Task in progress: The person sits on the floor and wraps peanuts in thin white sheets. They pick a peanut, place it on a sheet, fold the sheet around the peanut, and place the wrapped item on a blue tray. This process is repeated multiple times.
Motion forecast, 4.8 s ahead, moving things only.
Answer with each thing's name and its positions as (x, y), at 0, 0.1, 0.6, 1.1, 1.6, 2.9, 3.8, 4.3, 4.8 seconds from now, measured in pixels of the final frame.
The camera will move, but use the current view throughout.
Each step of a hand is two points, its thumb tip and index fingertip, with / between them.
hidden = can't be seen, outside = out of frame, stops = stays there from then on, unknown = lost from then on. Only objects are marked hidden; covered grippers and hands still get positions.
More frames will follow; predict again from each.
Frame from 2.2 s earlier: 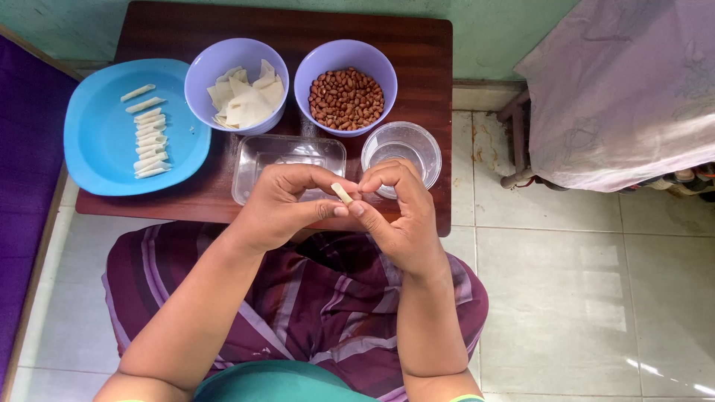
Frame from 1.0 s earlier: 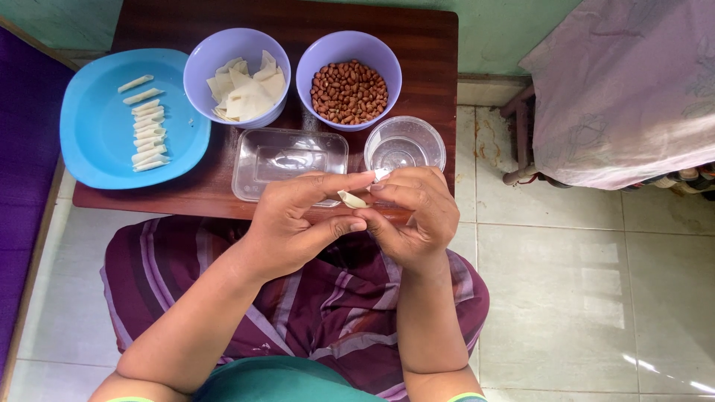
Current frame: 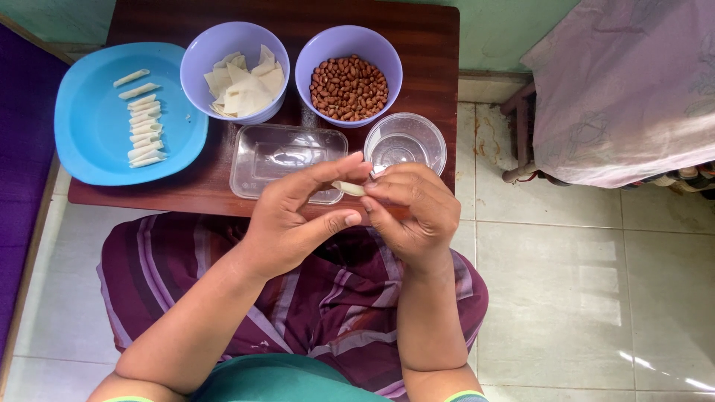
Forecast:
rolled white wrapper: (349, 189) (344, 193) (349, 199) (349, 199) (341, 199) (331, 199) (249, 216) (162, 191) (111, 149)
left hand: (363, 217)/(361, 157) (358, 210)/(355, 160) (346, 200)/(349, 191) (341, 199)/(341, 194) (352, 206)/(348, 177) (339, 206)/(330, 175) (243, 227)/(237, 211) (151, 199)/(146, 191) (105, 159)/(97, 138)
right hand: (358, 197)/(364, 188) (354, 200)/(361, 196) (355, 199)/(359, 197) (352, 199)/(356, 198) (352, 201)/(360, 198) (345, 203)/(348, 196) (262, 220)/(264, 219) (187, 199)/(177, 196) (142, 155)/(124, 156)

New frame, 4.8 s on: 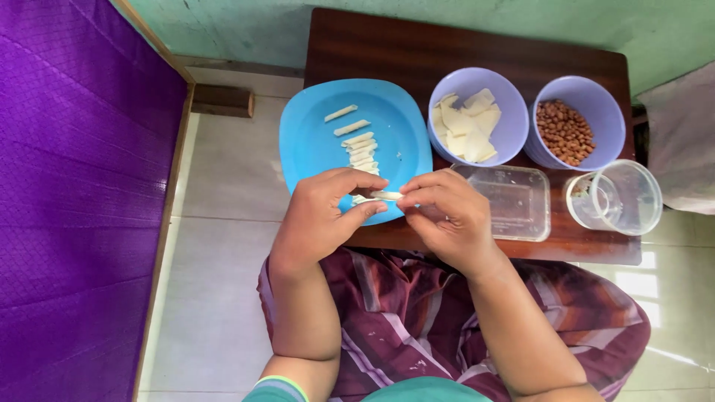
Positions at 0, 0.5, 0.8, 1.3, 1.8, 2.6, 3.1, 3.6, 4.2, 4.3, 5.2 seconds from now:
rolled white wrapper: (387, 195) (433, 201) (447, 212) (434, 188) hidden hidden hidden hidden (356, 130) stops
left hand: (381, 205)/(386, 187) (433, 215)/(429, 182) (447, 221)/(448, 198) (352, 165)/(348, 157) (338, 148)/(339, 122) (349, 154)/(341, 123) (332, 161)/(344, 123) (333, 161)/(346, 124) (365, 173)/(375, 143) (380, 183)/(392, 146) (512, 323)/(533, 266)
right hand: (406, 200)/(402, 203) (439, 204)/(447, 198) (456, 211)/(464, 207) (446, 191)/(446, 191) (380, 119)/(369, 123) (378, 113)/(359, 114) (380, 116)/(355, 117) (386, 132)/(353, 118) (414, 173)/(378, 137) (423, 193)/(398, 157) (562, 313)/(589, 283)

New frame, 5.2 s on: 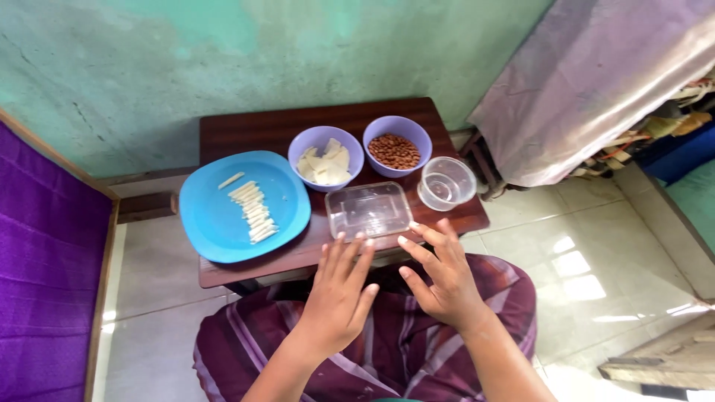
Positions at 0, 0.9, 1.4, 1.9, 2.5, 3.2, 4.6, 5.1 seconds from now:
left hand: (374, 288)/(372, 244) (389, 287)/(386, 240) (375, 278)/(370, 229) (370, 264)/(365, 222) (369, 225)/(375, 203) (381, 188)/(381, 171) (385, 191)/(380, 179) (388, 196)/(383, 178)
right hand: (402, 269)/(401, 241) (408, 299)/(409, 269) (419, 252)/(423, 233) (410, 244)/(411, 230) (397, 228)/(393, 225) (409, 182)/(401, 176) (414, 187)/(401, 171) (416, 177)/(395, 150)

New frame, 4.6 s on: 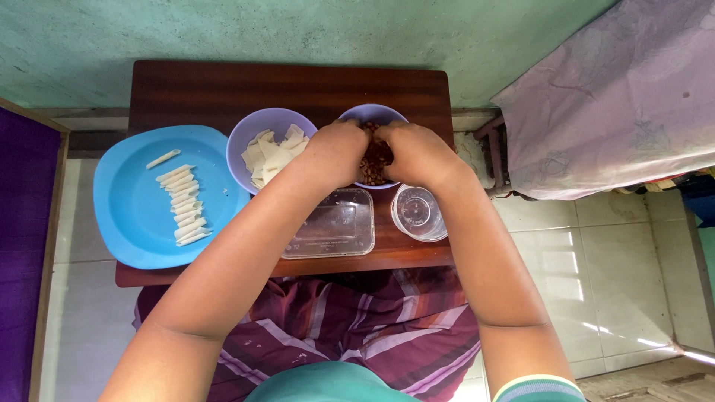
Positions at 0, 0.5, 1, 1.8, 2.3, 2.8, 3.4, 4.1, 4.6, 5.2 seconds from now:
left hand: (356, 166)/(354, 149) (356, 174)/(356, 150) (353, 162)/(371, 143) (361, 138)/(360, 138) (359, 137)/(368, 132) (356, 142)/(365, 127) (355, 144)/(364, 137) (360, 147)/(369, 129) (353, 145)/(367, 131) (349, 154)/(347, 150)
right hand: (391, 170)/(382, 144) (391, 162)/(372, 120) (388, 155)/(365, 109) (380, 142)/(383, 139) (380, 140)/(383, 141) (378, 143)/(381, 137) (371, 141)/(383, 143) (381, 134)/(367, 114) (379, 139)/(373, 126) (393, 142)/(376, 118)

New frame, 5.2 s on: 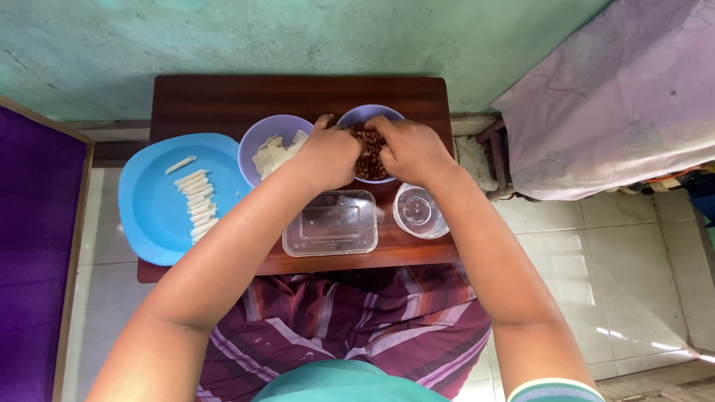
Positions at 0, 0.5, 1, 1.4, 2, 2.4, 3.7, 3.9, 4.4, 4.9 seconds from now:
thin white wrapper sheet: hidden hidden hidden hidden hidden (285, 179) (305, 276) (309, 286) (329, 313) (355, 325)
left hand: (349, 160)/(347, 157) (343, 166)/(338, 167) (265, 232)/(269, 226) (237, 227)/(241, 219) (256, 210)/(258, 188) (254, 206)/(256, 189) (301, 279)/(296, 249) (302, 289)/(293, 273) (327, 326)/(328, 296) (351, 333)/(352, 310)
right hand: (389, 147)/(373, 126) (389, 165)/(366, 137) (351, 241)/(340, 230) (310, 220)/(303, 217) (290, 175)/(285, 170) (296, 178)/(291, 184) (303, 281)/(310, 255) (310, 294)/(317, 263) (343, 326)/(348, 283) (355, 326)/(360, 300)

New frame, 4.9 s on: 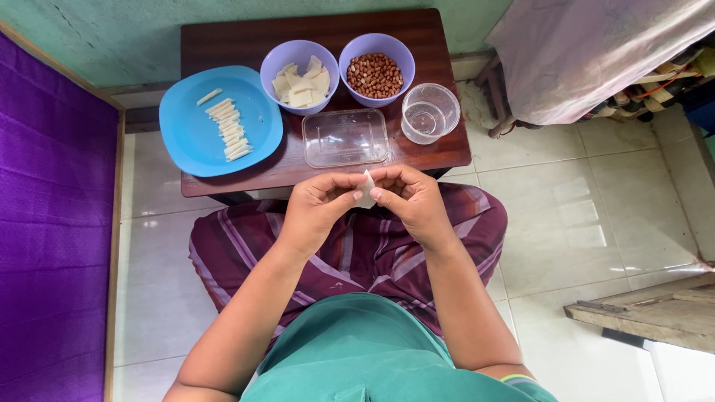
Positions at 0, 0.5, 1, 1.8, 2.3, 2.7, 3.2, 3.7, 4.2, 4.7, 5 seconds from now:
thin white wrapper sheet: (366, 191) (369, 198) (375, 196) (365, 186) (354, 178) (353, 179) (341, 170) (333, 151) (334, 145) (334, 139) (337, 140)
left hand: (364, 195)/(363, 177) (370, 196)/(363, 175) (373, 195)/(364, 175) (360, 189)/(352, 169) (349, 183)/(343, 165) (347, 188)/(341, 169) (336, 176)/(332, 162) (326, 155)/(326, 150) (329, 155)/(329, 138) (324, 137)/(339, 116) (327, 138)/(333, 126)
right hand: (367, 191)/(369, 172) (374, 190)/(376, 182) (376, 189)/(375, 183) (369, 173)/(366, 173) (363, 167)/(363, 164) (359, 165)/(361, 161) (350, 168)/(354, 157) (342, 155)/(341, 141) (348, 150)/(346, 136) (350, 153)/(347, 140) (347, 161)/(343, 147)

